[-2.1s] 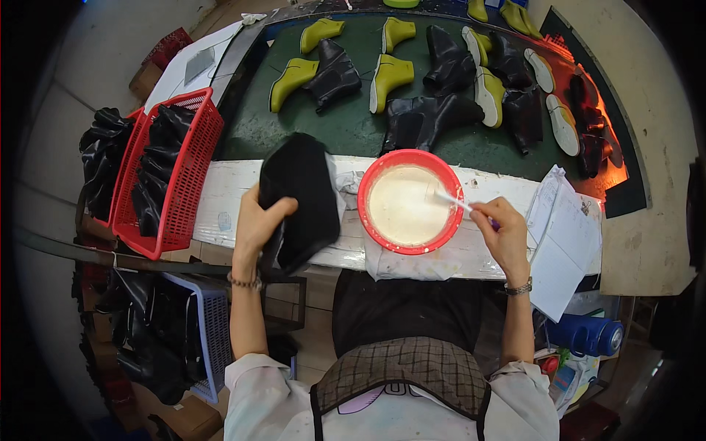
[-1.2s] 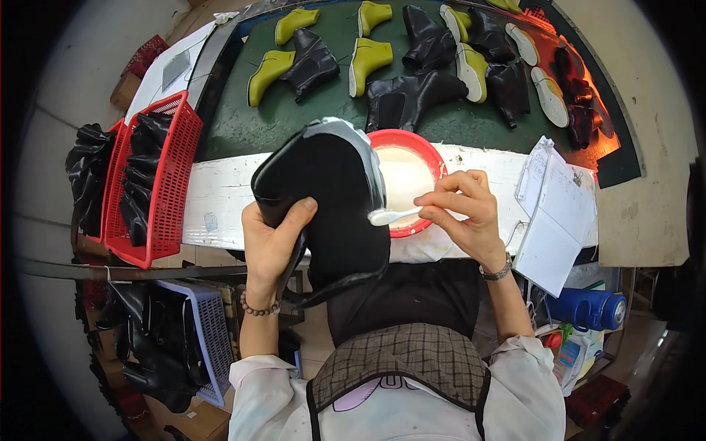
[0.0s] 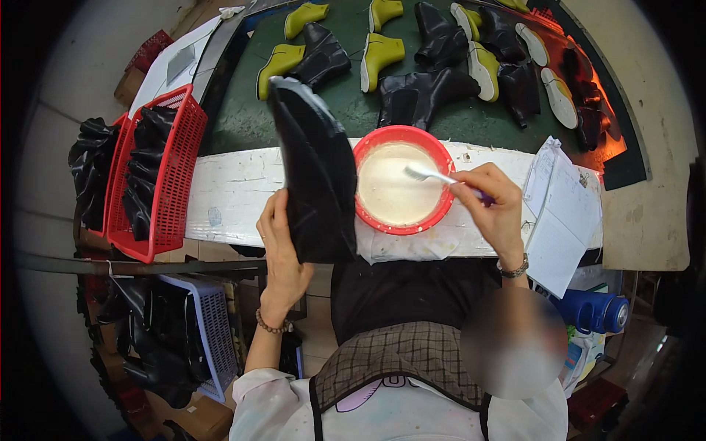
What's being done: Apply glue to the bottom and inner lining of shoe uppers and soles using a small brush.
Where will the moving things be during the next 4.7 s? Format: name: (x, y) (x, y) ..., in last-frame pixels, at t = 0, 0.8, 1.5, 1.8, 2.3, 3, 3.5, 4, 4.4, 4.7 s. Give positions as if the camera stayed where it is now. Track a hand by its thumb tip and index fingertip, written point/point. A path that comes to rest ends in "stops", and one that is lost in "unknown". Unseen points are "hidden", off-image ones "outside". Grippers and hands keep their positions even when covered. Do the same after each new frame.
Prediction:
small white and purple glue brush: (443, 180) (449, 157) (423, 212) (412, 232) (431, 185) (437, 185) (394, 187) (370, 202) (450, 193) (470, 159)
black leather boot upper: (316, 176) (371, 172) (349, 142) (335, 130) (312, 190) (342, 233) (384, 247) (413, 265) (339, 228) (307, 193)
left hand: (297, 252)/(282, 193) (357, 251)/(325, 191) (354, 215)/(295, 155) (340, 192)/(283, 147) (281, 261)/(295, 226) (272, 282)/(300, 249) (321, 287)/(345, 265) (343, 297)/(364, 283) (282, 281)/(302, 247) (281, 256)/(300, 212)
right hand: (456, 189)/(458, 179) (468, 168)/(470, 159) (442, 216)/(445, 198) (435, 238)/(439, 219) (443, 186)/(451, 185) (457, 187)/(460, 176) (427, 186)/(425, 168) (409, 190)/(405, 174) (464, 193)/(465, 180) (474, 173)/(469, 167)

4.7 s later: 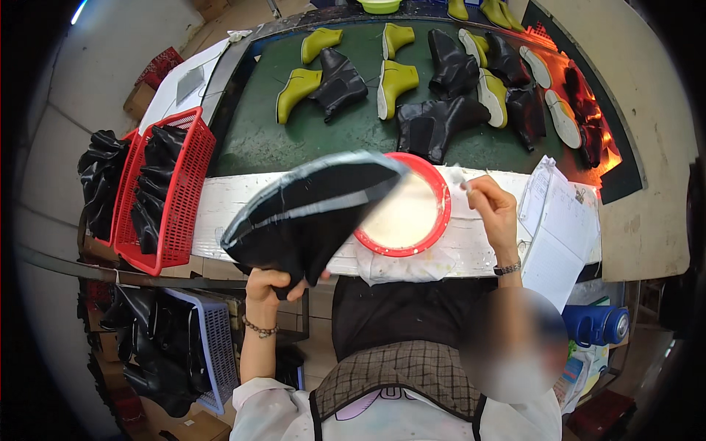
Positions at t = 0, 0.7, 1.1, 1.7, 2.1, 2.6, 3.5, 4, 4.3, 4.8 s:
small white and purple glue brush: (463, 183) (479, 168) (479, 169) (484, 163) (479, 162) (473, 167) (491, 176) (429, 203) (427, 206) (445, 195)
black leather boot upper: (309, 217) (324, 92) (340, 65) (330, 115) stops
black leather boot upper: hidden hidden hidden (145, 226) (145, 226) (149, 188) (268, 228) (281, 212) (280, 218) (345, 281)
left hand: (283, 274)/(302, 235) (319, 108)/(318, 107) (334, 78)/(333, 80) (235, 134)/(222, 117) (170, 185)/(153, 191) (150, 191)/(151, 192) (237, 210)/(248, 211) (292, 194)/(241, 167) (267, 183)/(243, 164) (366, 231)/(392, 267)
right hand: (467, 197)/(463, 191) (476, 184)/(474, 182) (475, 186)/(474, 185) (482, 179)/(479, 178) (482, 177)/(476, 179) (473, 187)/(469, 189) (489, 194)/(494, 190) (442, 211)/(444, 203) (444, 209)/(445, 205) (441, 221)/(445, 190)

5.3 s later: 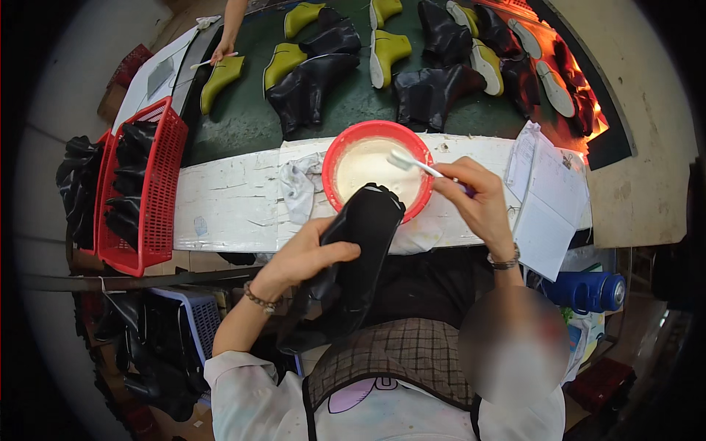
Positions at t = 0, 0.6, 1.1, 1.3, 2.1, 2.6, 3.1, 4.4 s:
small white and purple glue brush: (426, 169) (414, 196) (403, 161) (318, 212) (405, 169) (414, 153) (404, 157) (384, 159)
black leather boot upper: (347, 265) (337, 249) (306, 153) (297, 129) (294, 152) (341, 157) (327, 145) (310, 205)
left hand: (359, 248)/(366, 239) (343, 224)/(342, 214) (298, 115)/(287, 86) (285, 100)/(270, 79) (306, 211)/(258, 159) (332, 234)/(309, 169) (335, 225)/(288, 161) (260, 266)/(264, 210)
right hand: (429, 190)/(433, 170) (433, 203)/(432, 184) (360, 217)/(359, 176) (326, 225)/(327, 200) (422, 171)/(427, 169) (438, 164)/(439, 154) (432, 165)/(431, 148) (418, 158)/(418, 146)

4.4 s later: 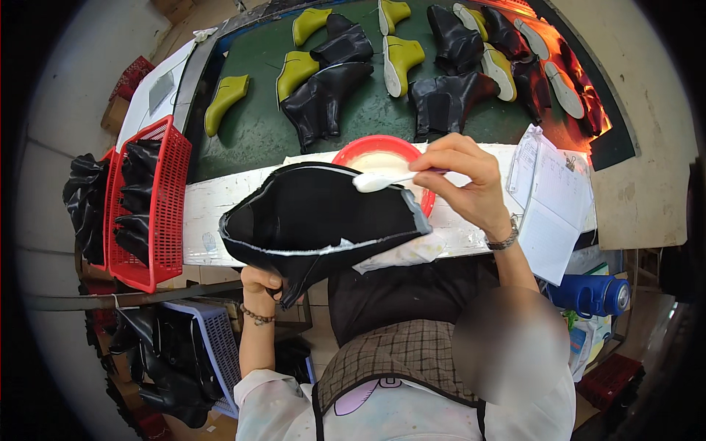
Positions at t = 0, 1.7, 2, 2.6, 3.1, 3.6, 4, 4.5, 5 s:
small white and purple glue brush: (388, 180) (452, 120) (453, 145) (470, 147) (467, 143) (462, 139) (454, 134) (357, 145) (414, 155)
black leather boot upper: (318, 224) (274, 200) (234, 125) (267, 64) stops
black leather boot upper: hidden hidden hidden (136, 236) (130, 246) (98, 198) (238, 218) (368, 269) (330, 260)
left hand: (272, 283)/(272, 229) (254, 247)/(284, 215) (231, 141)/(233, 134) (238, 87)/(230, 64) (147, 233)/(149, 228) (94, 197)/(95, 190) (224, 215)/(241, 213) (333, 346)/(370, 276) (317, 264)/(337, 262)
right hand: (422, 178)/(422, 166) (450, 123)/(443, 124) (458, 164)/(453, 164) (473, 165)/(467, 163) (469, 159)/(464, 159) (464, 157)/(461, 155) (460, 152)/(454, 150) (347, 204)/(359, 188) (410, 171)/(421, 162)

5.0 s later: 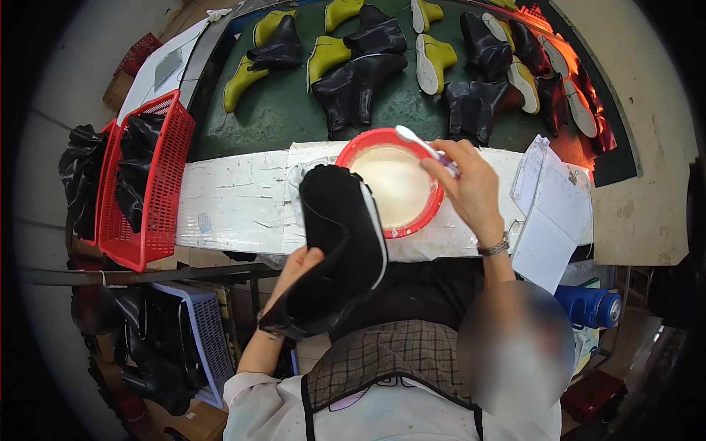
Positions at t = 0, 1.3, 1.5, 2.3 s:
small white and purple glue brush: (427, 150) (421, 195) (425, 174) (423, 144)
black leather boot upper: (334, 249) (335, 236) (337, 226) (365, 206)
left hand: (318, 253)/(337, 253) (309, 216)/(338, 214) (309, 213)/(333, 205) (328, 196)/(338, 175)
right hand: (422, 166)/(433, 158) (438, 198)/(440, 185) (441, 189)/(440, 177) (445, 158)/(446, 146)

